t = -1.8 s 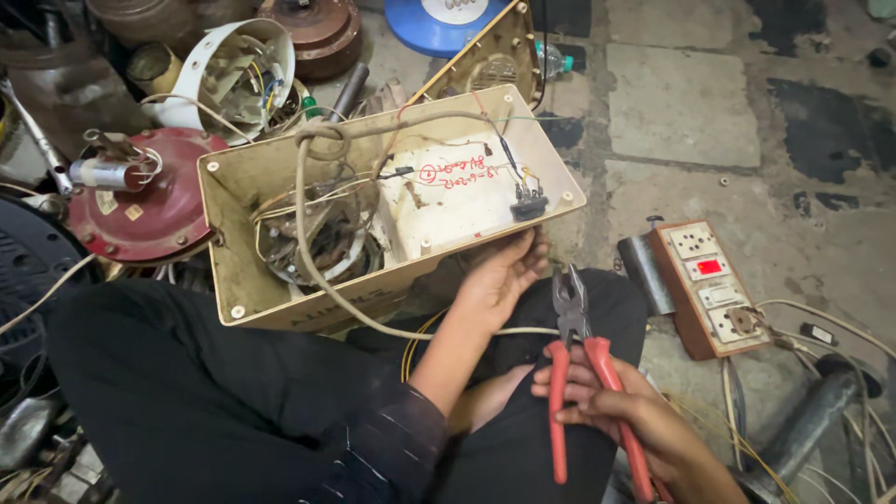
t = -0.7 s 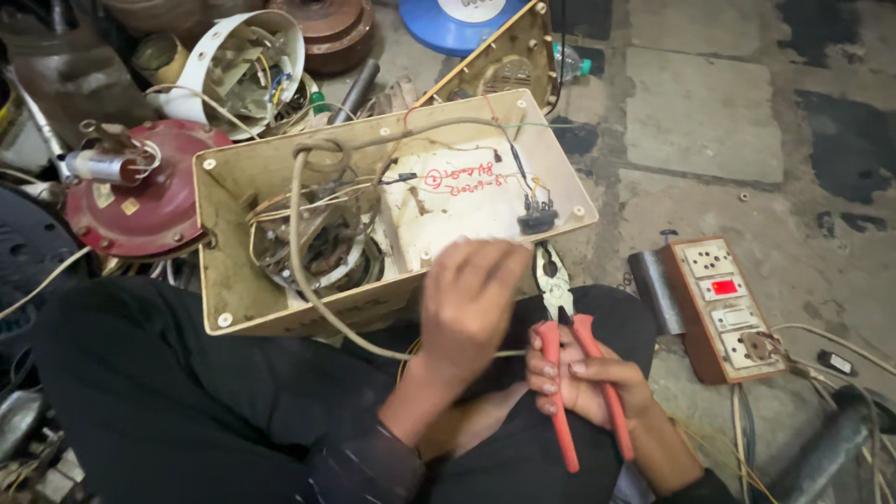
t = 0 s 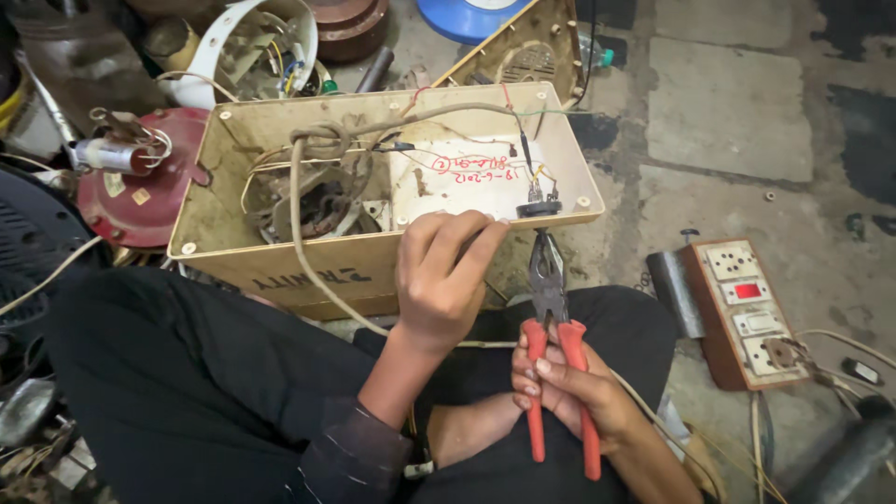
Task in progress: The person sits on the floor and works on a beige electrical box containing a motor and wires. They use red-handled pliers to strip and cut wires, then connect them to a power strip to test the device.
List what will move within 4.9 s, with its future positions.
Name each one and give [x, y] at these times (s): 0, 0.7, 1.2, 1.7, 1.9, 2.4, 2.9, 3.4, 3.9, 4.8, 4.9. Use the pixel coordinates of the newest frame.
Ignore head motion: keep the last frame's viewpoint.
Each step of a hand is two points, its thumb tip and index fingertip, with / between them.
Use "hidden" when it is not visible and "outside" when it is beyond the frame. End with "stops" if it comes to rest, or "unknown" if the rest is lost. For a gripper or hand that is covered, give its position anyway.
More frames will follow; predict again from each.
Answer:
red-handled pliers: [553, 330] [555, 328] [554, 328] [545, 341] [540, 342] [537, 345] [591, 364] [560, 340] [561, 337] [548, 332] [548, 332]
left hand: [482, 256]/[500, 220] [194, 283]/[210, 261] [122, 263]/[206, 205] [144, 262]/[203, 209] [144, 262]/[202, 204] [173, 258]/[220, 220] [180, 253]/[219, 210] [175, 249]/[223, 204] [172, 248]/[223, 200] stops
right hand: [542, 368]/[526, 334] [542, 368]/[529, 334] [544, 367]/[525, 334] [564, 375]/[530, 360] [567, 374]/[540, 368] [546, 386]/[505, 350] [582, 398]/[596, 349] [546, 378]/[553, 336] [544, 368]/[554, 329] [526, 344]/[551, 328] [526, 345]/[551, 329]

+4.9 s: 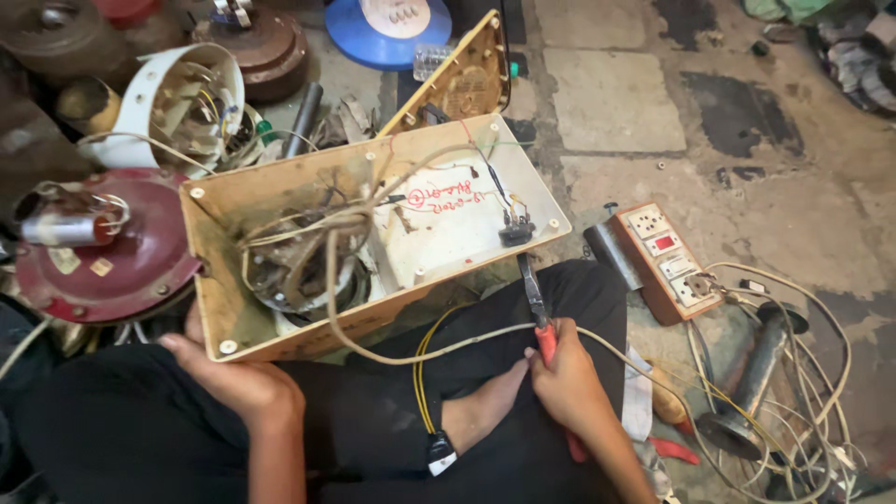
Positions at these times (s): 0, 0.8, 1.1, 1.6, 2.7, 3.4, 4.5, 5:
beige electrical box with motor: [372, 235] [380, 228] [392, 235] [383, 222] [381, 235] [387, 233] stops
red-handled pliers: [545, 333] [535, 323] [527, 336] [525, 319] [532, 327] [539, 328] [549, 328] [547, 330]
left hand: [161, 346]/[207, 284] [144, 343]/[191, 264] [148, 347]/[193, 269] [137, 326]/[197, 263] [146, 322]/[212, 258] stops
right hand: [529, 350]/[546, 330] [521, 340]/[535, 322] [510, 341]/[523, 331] [509, 331]/[521, 319] [530, 347]/[512, 332] [545, 348]/[520, 339] [561, 347]/[534, 343] [559, 348]/[531, 343]

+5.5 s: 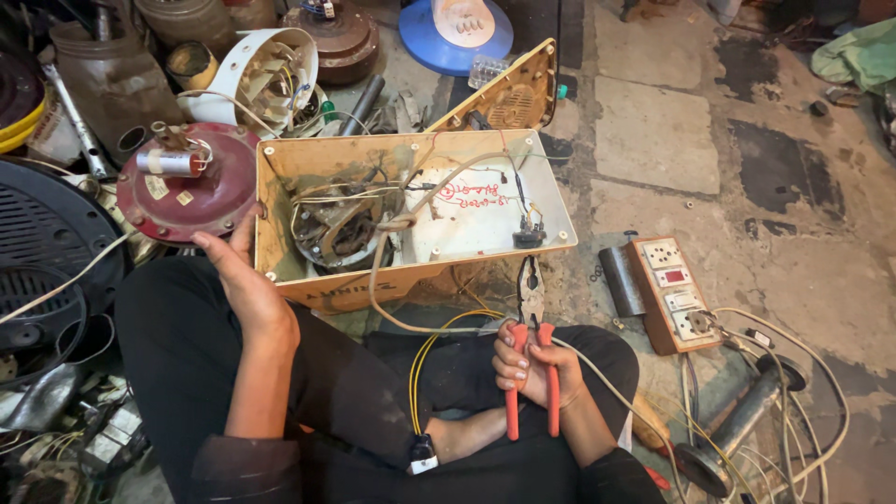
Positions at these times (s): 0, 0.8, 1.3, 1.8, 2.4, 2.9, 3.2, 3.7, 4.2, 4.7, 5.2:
beige electrical box with motor: [412, 216] [409, 213] [404, 214] [418, 220] [418, 220] [418, 220] [418, 220] [418, 220] [421, 217] [426, 214] [432, 218]
red-handled pliers: [532, 333] [531, 332] [535, 332] [554, 352] [585, 375] stops
left hand: [194, 241]/[259, 204] [196, 238]/[260, 204] [191, 238]/[257, 201] [200, 263]/[237, 232] [284, 341]/[257, 310] [283, 342]/[258, 312] [285, 341]/[260, 309] [312, 346]/[258, 286] [348, 297]/[311, 239] [341, 303]/[284, 223] [337, 307]/[277, 223]
right hand: [539, 350]/[515, 342] [538, 346]/[515, 339] [549, 341]/[521, 342] [552, 369]/[528, 344] [587, 373]/[572, 361] [587, 368]/[571, 357] [586, 368]/[572, 358] [587, 368]/[572, 356] [582, 367]/[567, 353] stops

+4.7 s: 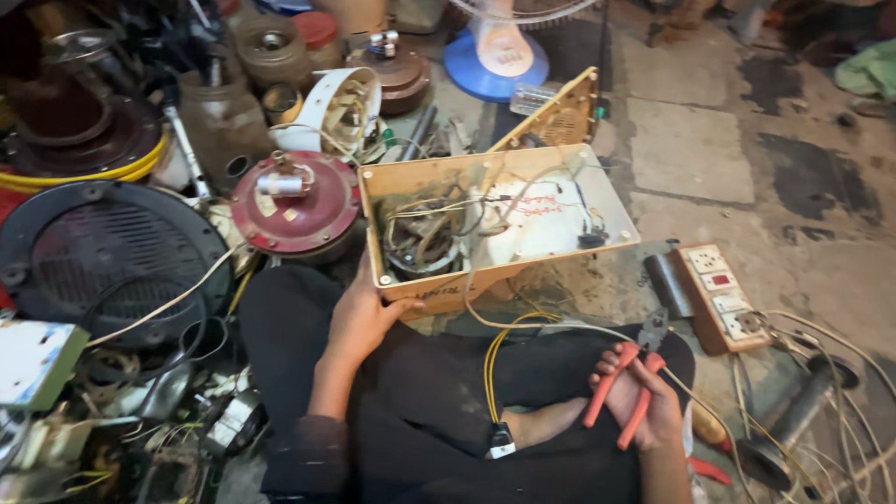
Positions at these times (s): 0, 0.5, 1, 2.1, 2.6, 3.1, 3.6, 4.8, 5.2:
beige electrical box with motor: [493, 224] [498, 228] [499, 228] [499, 229] [477, 230] [481, 228] [484, 228] [474, 218] [479, 218]
red-handled pliers: [638, 364] [639, 364] [641, 363] [639, 367] [588, 346] [587, 330] [604, 328] [589, 334] [579, 352]
left hand: [422, 304]/[374, 235] [418, 308]/[368, 235] [420, 308]/[369, 237] [422, 309]/[371, 236] [413, 302]/[381, 257] [416, 303]/[389, 270] [409, 303]/[397, 288] [388, 275]/[377, 251] [389, 275]/[377, 259]
right hand: [638, 361]/[621, 348] [639, 365]/[621, 350] [638, 366]/[622, 352] [638, 371]/[621, 356] [583, 362]/[568, 336] [578, 347]/[561, 330] [607, 333]/[584, 336] [603, 343]/[576, 349] [554, 354]/[559, 351]

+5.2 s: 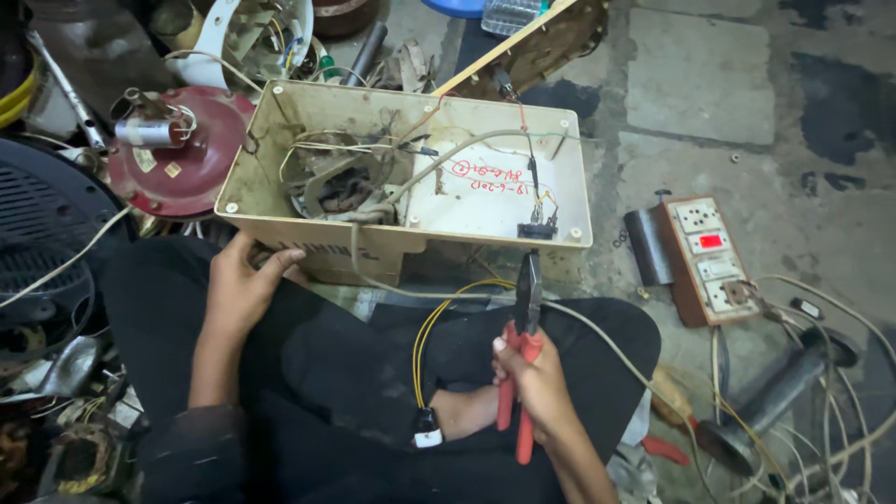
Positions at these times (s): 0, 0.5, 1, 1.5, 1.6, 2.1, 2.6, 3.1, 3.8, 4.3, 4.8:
beige electrical box with motor: [412, 176] [405, 187] [402, 196] stops
red-handled pliers: [524, 342] [514, 349] [529, 378] [628, 236] [617, 238] [609, 236] [625, 225] [616, 236] [678, 254] [617, 416] [541, 354]
left hand: [296, 252]/[282, 231] [291, 265]/[269, 237] [300, 276]/[283, 265] [302, 280]/[289, 262] [303, 281]/[288, 261] [303, 282]/[292, 262] [301, 282]/[289, 262] [303, 282]/[285, 257] [302, 282]/[287, 261] [304, 284]/[291, 267] [307, 288]/[298, 272]
right hand: [494, 344]/[502, 339] [489, 350]/[497, 350] [510, 376]/[505, 372] [646, 282]/[666, 277] [644, 280]/[660, 273] [641, 282]/[655, 264] [646, 247]/[674, 250] [637, 257]/[669, 251] [688, 282]/[711, 291] [597, 454]/[589, 406] [534, 400]/[514, 358]

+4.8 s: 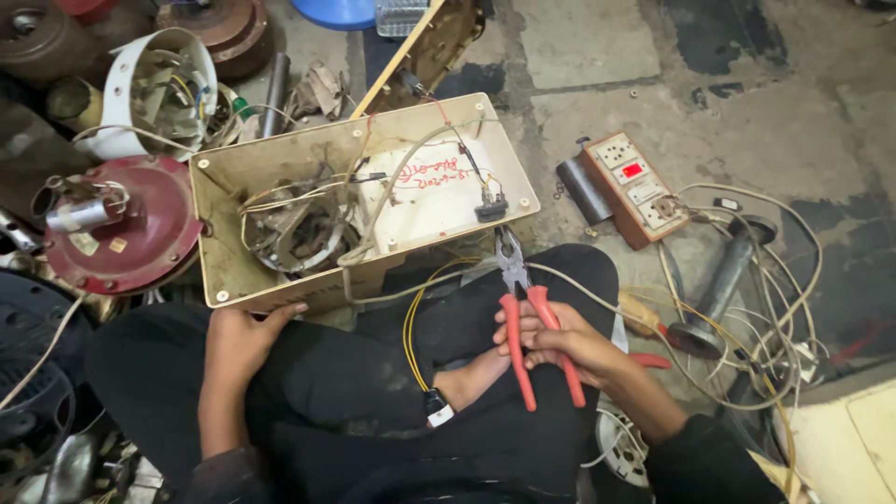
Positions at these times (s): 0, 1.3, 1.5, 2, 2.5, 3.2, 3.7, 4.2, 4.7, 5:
beige electrical box with motor: [361, 204] [369, 223] [363, 231] [379, 203] [374, 203] [363, 194] [363, 203] stops
red-handled pliers: [525, 302] [522, 320] [515, 328] [514, 312] [513, 311] [515, 313] [509, 308] [504, 311] [504, 307] [515, 298]
left hand: [299, 310]/[285, 299] [301, 299]/[289, 280] [301, 298]/[288, 277] [303, 301]/[263, 268] [302, 306]/[263, 269] [296, 308]/[253, 258] [297, 300]/[268, 271] [298, 299]/[282, 281] [299, 302]/[280, 280] [304, 308]/[288, 292]
right hand: [531, 343]/[504, 314] [499, 343]/[502, 324] [491, 344]/[501, 321] [494, 323]/[508, 305] [494, 325]/[505, 310] [496, 326]/[509, 312] [488, 323]/[497, 310] [486, 324]/[496, 310] [486, 319]/[503, 299] [508, 314]/[531, 292]

